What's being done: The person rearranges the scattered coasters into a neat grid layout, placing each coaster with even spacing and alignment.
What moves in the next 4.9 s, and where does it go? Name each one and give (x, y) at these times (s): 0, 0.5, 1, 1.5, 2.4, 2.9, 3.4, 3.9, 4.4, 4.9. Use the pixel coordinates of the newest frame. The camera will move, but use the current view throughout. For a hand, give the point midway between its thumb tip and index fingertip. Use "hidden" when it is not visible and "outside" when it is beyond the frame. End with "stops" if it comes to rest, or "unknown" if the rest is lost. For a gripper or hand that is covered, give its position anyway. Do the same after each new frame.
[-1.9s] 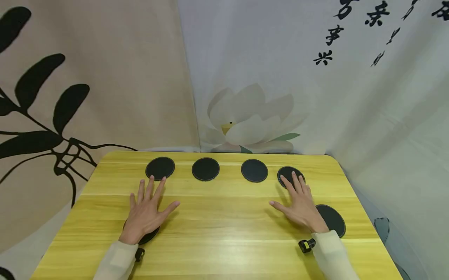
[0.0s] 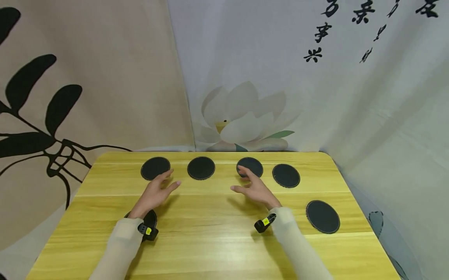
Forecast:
left hand: (172, 175) (173, 170) (174, 167) (177, 164) (184, 164) (187, 166) stops
right hand: (230, 175) (225, 173) (220, 170) (215, 168) (208, 166) stops

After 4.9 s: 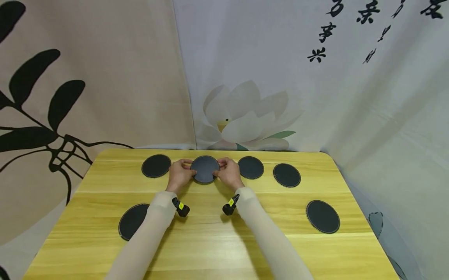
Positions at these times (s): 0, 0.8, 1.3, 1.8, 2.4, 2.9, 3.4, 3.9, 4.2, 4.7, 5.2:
round black coaster: (205, 169) (205, 179) (204, 187) (204, 190) stops
left hand: (190, 166) (190, 177) (190, 184) (189, 188) (189, 189) (189, 189) (188, 186) (192, 178) (198, 173) (213, 167) (225, 162)
right hand: (211, 167) (211, 177) (211, 183) (210, 186) (211, 188) (211, 188) (210, 186) (215, 179) (222, 173) (239, 165) (250, 163)

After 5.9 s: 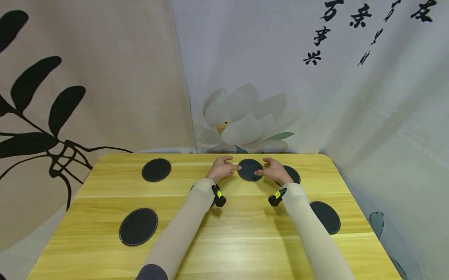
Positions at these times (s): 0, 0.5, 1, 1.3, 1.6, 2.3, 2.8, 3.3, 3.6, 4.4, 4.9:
round black coaster: (250, 170) (250, 170) (250, 170) (249, 169) (249, 170) (250, 171) (249, 173) (245, 176) (243, 179) (238, 187) (236, 190)
left hand: (233, 162) (235, 163) (235, 170) (235, 165) (236, 165) (236, 166) (235, 168) (232, 172) (230, 175) (224, 182) (222, 186)
right hand: (255, 165) (255, 166) (254, 167) (254, 167) (253, 167) (254, 167) (254, 170) (250, 173) (248, 176) (243, 183) (241, 186)

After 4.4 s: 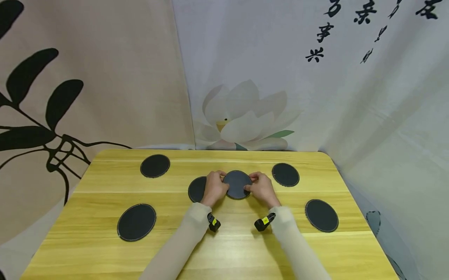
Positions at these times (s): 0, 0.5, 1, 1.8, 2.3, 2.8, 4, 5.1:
left hand: (223, 179) (221, 183) (220, 183) (220, 185) (223, 179) (236, 171) (263, 170) (263, 175)
right hand: (242, 181) (240, 184) (239, 185) (238, 186) (240, 181) (252, 173) (290, 171) (288, 177)

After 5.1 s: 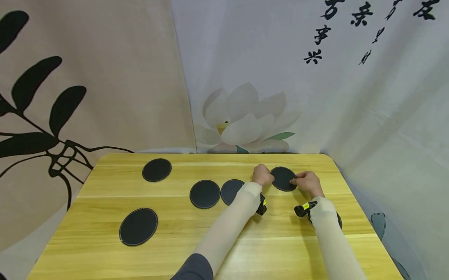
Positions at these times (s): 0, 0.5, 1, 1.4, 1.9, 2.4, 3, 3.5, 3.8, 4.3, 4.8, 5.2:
round black coaster: (283, 179) (284, 179) (284, 180) (282, 183) (275, 187) (268, 189) (264, 191) stops
left hand: (264, 178) (264, 178) (268, 176) (265, 179) (258, 183) (251, 185) (247, 187) (247, 188) (247, 188) (247, 188) (248, 188) (258, 186)
right hand: (289, 179) (290, 179) (290, 179) (288, 181) (281, 184) (274, 185) (271, 188) (270, 189) (270, 189) (270, 190) (271, 187) (280, 185)

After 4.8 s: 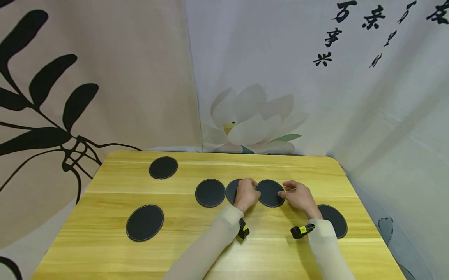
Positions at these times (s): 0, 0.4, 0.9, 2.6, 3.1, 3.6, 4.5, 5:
round black coaster: (330, 222) (330, 222) (330, 222) (327, 220) (325, 220) (321, 218) (307, 212) (297, 207)
left hand: (254, 188) (264, 187) (284, 195) unknown
right hand: (277, 188) (286, 186) (309, 191) (333, 223) (332, 222) (329, 217) (315, 212) (305, 208)

